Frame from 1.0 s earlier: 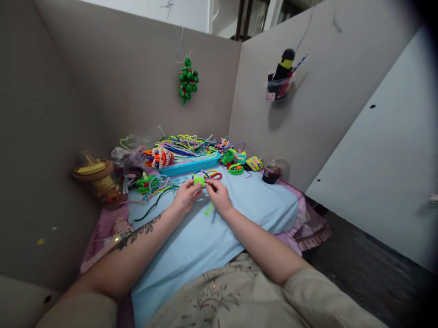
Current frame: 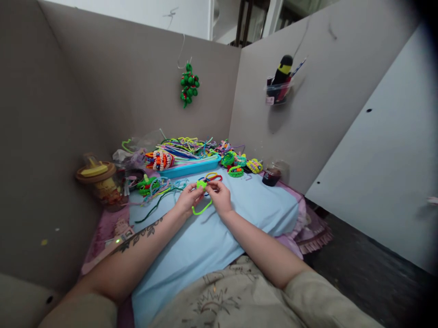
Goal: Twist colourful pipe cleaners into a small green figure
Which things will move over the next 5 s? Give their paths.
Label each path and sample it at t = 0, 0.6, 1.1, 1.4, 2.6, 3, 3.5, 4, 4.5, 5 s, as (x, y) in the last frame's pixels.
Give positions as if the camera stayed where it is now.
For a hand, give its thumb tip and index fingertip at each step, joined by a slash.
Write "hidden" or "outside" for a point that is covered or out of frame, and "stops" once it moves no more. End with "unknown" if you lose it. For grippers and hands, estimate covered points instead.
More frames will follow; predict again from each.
left hand: (204, 188)/(201, 185) (204, 188)/(201, 184) (203, 188)/(199, 185) (201, 188)/(198, 184) (203, 189)/(197, 177) (204, 187)/(200, 177) (198, 183)/(194, 175) (201, 185)/(196, 179) (200, 184)/(195, 180) (205, 189)/(200, 183)
right hand: (207, 187)/(208, 185) (206, 188)/(204, 186) (205, 190)/(201, 191) (208, 189)/(203, 189) (214, 185)/(211, 187) (209, 188)/(207, 191) (210, 189)/(207, 188) (210, 189)/(209, 183) (204, 193)/(202, 188) (211, 186)/(209, 187)

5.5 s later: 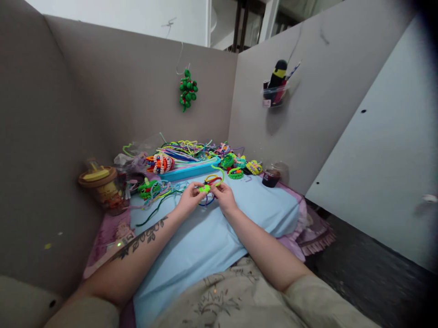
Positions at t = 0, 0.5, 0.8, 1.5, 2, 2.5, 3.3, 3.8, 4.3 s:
lime green pipe cleaner figure: (205, 190) (205, 190) (202, 188) (191, 184) (197, 186) (201, 188) (203, 188) (199, 184) (197, 184)
left hand: (208, 193)/(205, 187) (210, 194)/(205, 187) (206, 190)/(201, 185) (195, 183)/(191, 179) (201, 187)/(196, 182) (205, 189)/(201, 184) (206, 192)/(202, 185) (201, 187)/(196, 182) (199, 187)/(194, 181)
right hand: (212, 186)/(212, 188) (212, 187)/(213, 190) (214, 184)/(215, 189) (223, 185)/(220, 181) (221, 185)/(218, 181) (218, 186)/(217, 183) (209, 193)/(210, 189) (209, 194)/(212, 188) (205, 206)/(201, 202)

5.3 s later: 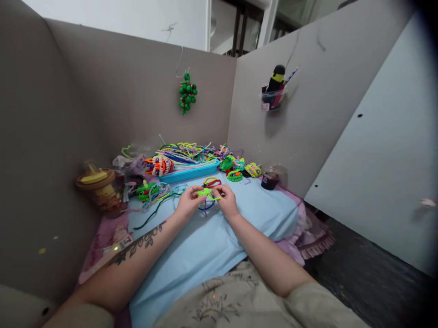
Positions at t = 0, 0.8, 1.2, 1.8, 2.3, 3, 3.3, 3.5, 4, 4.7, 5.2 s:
lime green pipe cleaner figure: (205, 193) (205, 193) (205, 192) (202, 191) (192, 187) (204, 193) stops
left hand: (208, 197)/(203, 190) (207, 197)/(203, 190) (206, 195)/(202, 188) (205, 194)/(199, 189) (194, 187)/(188, 184) (206, 196)/(201, 189) (204, 194)/(199, 188) (204, 193)/(200, 189) (205, 196)/(201, 190) (205, 193)/(200, 187) (205, 196)/(203, 192)
right hand: (214, 190)/(213, 190) (214, 191)/(216, 193) (213, 192)/(211, 195) (207, 198)/(204, 193) (202, 211)/(193, 208) (213, 193)/(209, 196) (211, 196)/(208, 198) (211, 195)/(208, 198) (211, 197)/(206, 198) (209, 197)/(206, 193) (210, 195)/(208, 198)

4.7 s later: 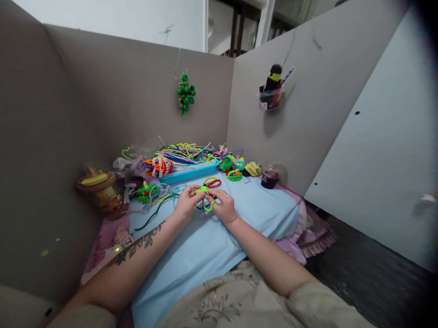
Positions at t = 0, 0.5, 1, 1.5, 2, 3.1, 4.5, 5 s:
left hand: (205, 194)/(199, 188) (205, 196)/(203, 192) (203, 192)/(196, 188) (201, 192)/(199, 185) (208, 196)/(208, 194) (204, 192)/(196, 186) (206, 197)/(205, 190) (205, 197)/(208, 193)
right hand: (209, 197)/(206, 194) (210, 195)/(207, 198) (203, 202)/(201, 194) (203, 202)/(200, 201) (224, 175)/(222, 173) (211, 196)/(210, 198) stops

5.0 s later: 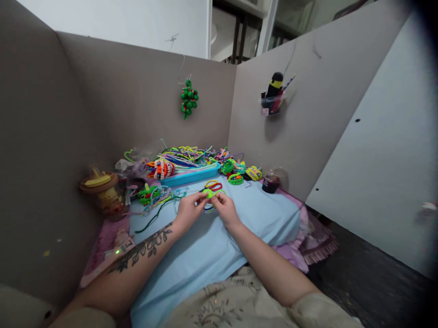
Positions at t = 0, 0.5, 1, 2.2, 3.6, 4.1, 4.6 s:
left hand: (207, 201)/(209, 197) (206, 199)/(203, 189) (209, 201)/(206, 188) (206, 204)/(209, 194) (207, 204)/(209, 194) (206, 200)/(205, 192) (204, 193)/(201, 184)
right hand: (212, 197)/(213, 203) (214, 199)/(213, 203) (216, 200)/(213, 202) (214, 200)/(211, 198) (210, 206)/(212, 197) (209, 207)/(207, 203) (215, 200)/(210, 196)

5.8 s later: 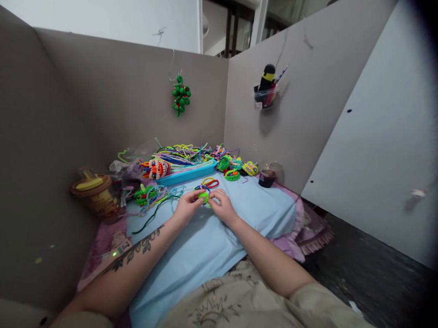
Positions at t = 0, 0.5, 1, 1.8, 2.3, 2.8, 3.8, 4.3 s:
left hand: (206, 200)/(206, 192) (203, 196)/(201, 190) (201, 197)/(199, 190) (197, 198)/(200, 203) (202, 199)/(204, 194) (202, 193)/(202, 191) (208, 203)/(207, 192) (206, 201)/(204, 192)
right hand: (209, 199)/(208, 202) (208, 199)/(207, 201) (215, 193)/(216, 189) (207, 204)/(210, 198) (209, 198)/(209, 198) (213, 195)/(212, 193) (210, 199)/(210, 198) (214, 193)/(213, 195)

